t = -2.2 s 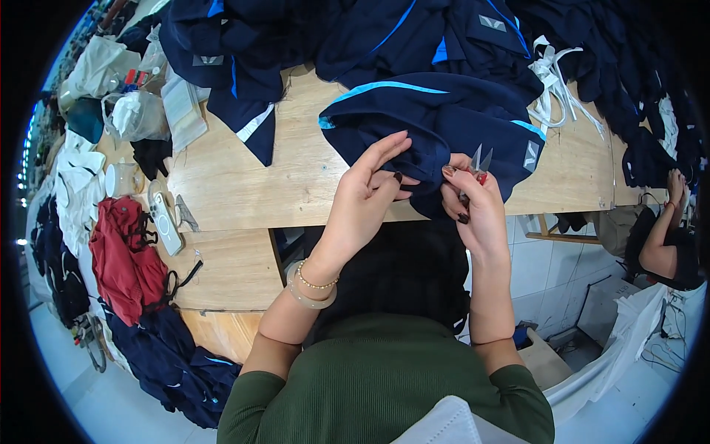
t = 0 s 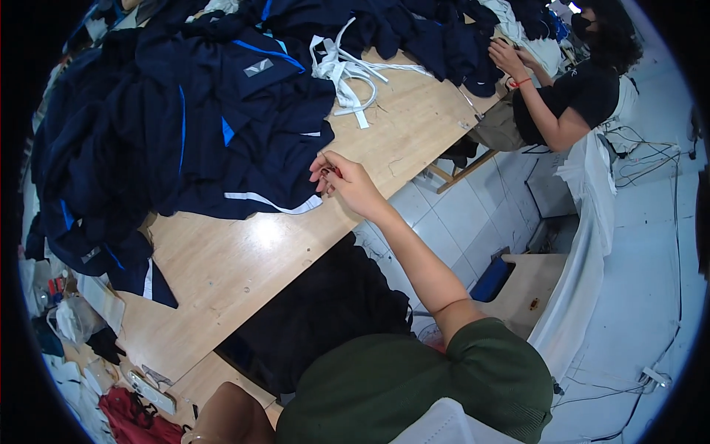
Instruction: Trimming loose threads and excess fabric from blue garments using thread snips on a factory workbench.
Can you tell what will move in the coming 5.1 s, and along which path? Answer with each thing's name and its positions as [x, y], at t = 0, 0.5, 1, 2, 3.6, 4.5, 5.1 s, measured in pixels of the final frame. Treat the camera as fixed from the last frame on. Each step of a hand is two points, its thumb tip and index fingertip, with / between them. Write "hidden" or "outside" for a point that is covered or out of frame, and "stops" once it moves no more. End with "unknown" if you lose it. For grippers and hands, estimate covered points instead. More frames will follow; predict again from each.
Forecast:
navy shorts with white stripe: [272, 166] [272, 166] [272, 166] [272, 166] hidden [263, 242] [244, 250]
red-handled thread snips: [330, 174] [335, 177] [335, 176] [344, 135] hidden [247, 158] [258, 210]
right hand: [326, 174]/[314, 173] [327, 177]/[316, 176] [333, 177]/[321, 174] [329, 138]/[319, 134] unknown

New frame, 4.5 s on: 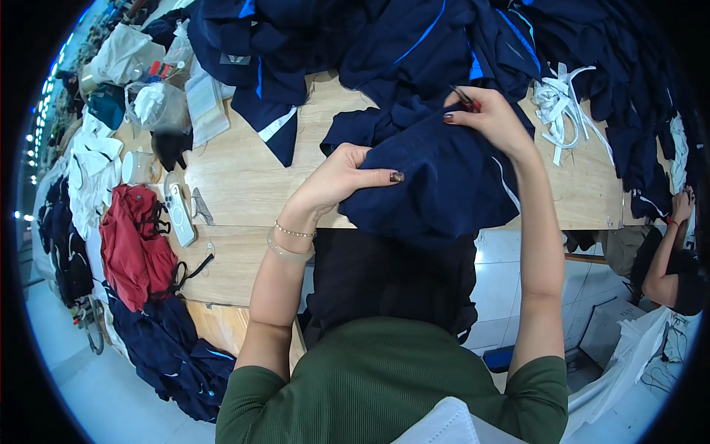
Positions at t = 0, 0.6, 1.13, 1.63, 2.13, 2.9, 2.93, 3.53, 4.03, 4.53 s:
navy shorts with white stripe: [433, 178] [426, 176] stops
red-handled thread snips: [468, 101] [466, 151] [478, 154] [456, 153] [461, 154] [464, 156] [469, 150] [460, 174] [486, 157] [478, 140]
left hand: [398, 182]/[400, 178] [410, 159]/[415, 138] [404, 150]/[404, 139] [407, 157]/[409, 142] [408, 158]/[410, 143] [413, 168]/[415, 150] [414, 170]/[415, 152] [380, 191]/[385, 177] [393, 195]/[402, 178] [402, 184]/[403, 171]
right hand: [450, 121]/[451, 112] [435, 157]/[434, 147] [467, 160]/[475, 139] [442, 163]/[460, 147] [446, 162]/[464, 148] [455, 160]/[466, 144] [461, 156]/[472, 140] [431, 181]/[433, 158] [466, 144]/[465, 138] [472, 147]/[476, 134]

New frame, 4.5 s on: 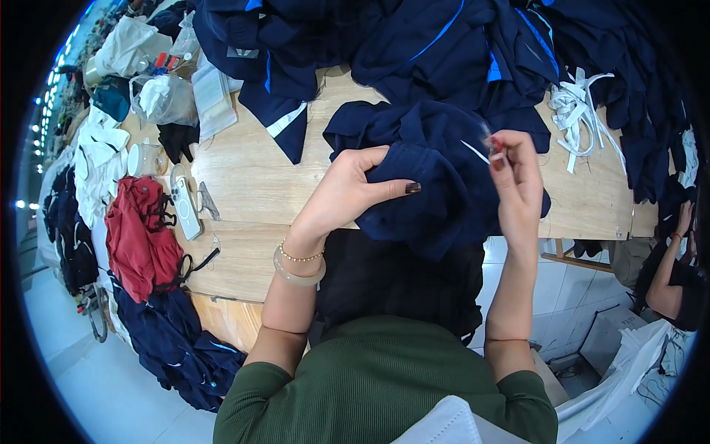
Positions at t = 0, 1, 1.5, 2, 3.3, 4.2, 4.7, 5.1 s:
red-handled thread snips: [494, 148] [454, 166] [494, 148] [462, 169] [456, 146] [471, 170] [469, 167] [471, 160]
left hand: [413, 189]/[414, 175] [415, 190]/[417, 174] [415, 182]/[407, 175] [417, 179]/[413, 168] [421, 172]/[410, 140] [415, 162]/[414, 139] [415, 161]/[402, 136] [411, 163]/[404, 144]
right hand: [487, 155]/[492, 141] [442, 176]/[460, 163] [478, 157]/[493, 148] [450, 179]/[475, 169] [445, 153]/[459, 147] [460, 184]/[481, 169] [459, 181]/[481, 164] [457, 174]/[475, 157]

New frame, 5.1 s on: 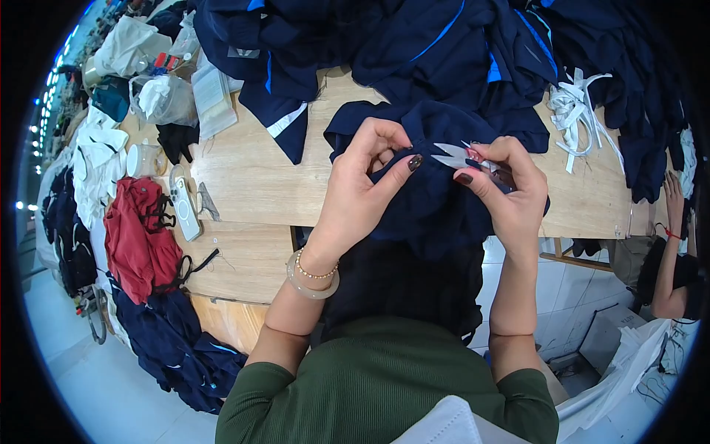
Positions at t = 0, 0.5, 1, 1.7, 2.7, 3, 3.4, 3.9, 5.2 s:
red-handled thread snips: [470, 160] [465, 162] [457, 142] [468, 161] [481, 158] [475, 162] [476, 145] [482, 144] [484, 75]
left hand: [411, 164]/[404, 145] [408, 160]/[403, 144] [406, 159]/[420, 155] [405, 164]/[433, 155] [426, 176]/[429, 150] [422, 171]/[426, 146] [428, 171]/[434, 150] [413, 144]/[413, 142] [388, 169]/[401, 52]
right hand: [456, 174]/[475, 157] [457, 177]/[477, 153] [446, 156]/[463, 142] [465, 177]/[482, 156] [463, 163]/[461, 162] [454, 171]/[457, 159] [460, 161]/[454, 159] [482, 151]/[493, 131] [470, 101]/[451, 105]

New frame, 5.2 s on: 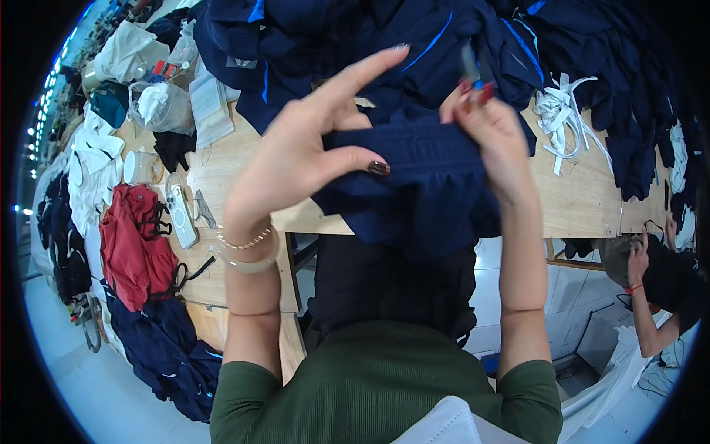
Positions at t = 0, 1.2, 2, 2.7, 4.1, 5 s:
red-handled thread snips: [475, 83] [436, 177] [498, 150] [479, 146] [470, 154] [458, 161]
left hand: [386, 171]/[398, 62] [414, 176]/[413, 160] [413, 182]/[412, 167] [413, 185]/[415, 174] stops
right hand: [462, 107]/[444, 111] [433, 166]/[437, 161] [473, 144]/[472, 140] [453, 147]/[453, 135] [467, 159]/[481, 148] [450, 170]/[472, 157]

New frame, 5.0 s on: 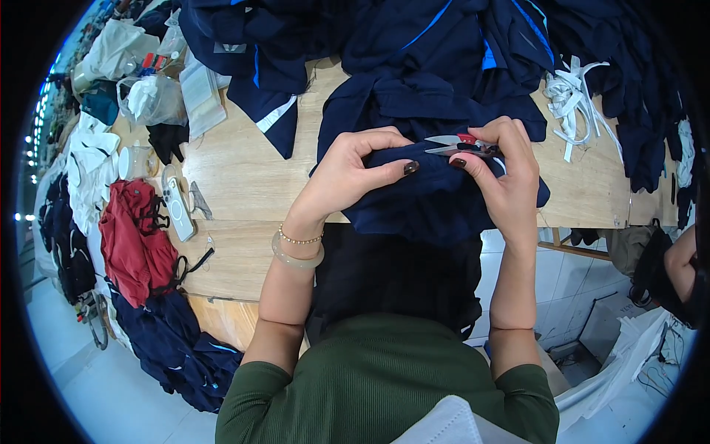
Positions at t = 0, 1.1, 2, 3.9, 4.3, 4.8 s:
red-handled thread snips: [463, 145] [493, 122] [482, 141] [500, 143] [478, 148] [465, 157]
left hand: [409, 170]/[416, 157] [411, 166]/[412, 161] [411, 158]/[414, 154] [410, 160]/[411, 156] [417, 157]/[412, 156] [409, 144]/[411, 152]
right hand: [453, 155]/[478, 141] [481, 135]/[492, 113] [481, 155]/[487, 149] [505, 152]/[503, 143] [454, 154]/[464, 145] [457, 155]/[473, 167]

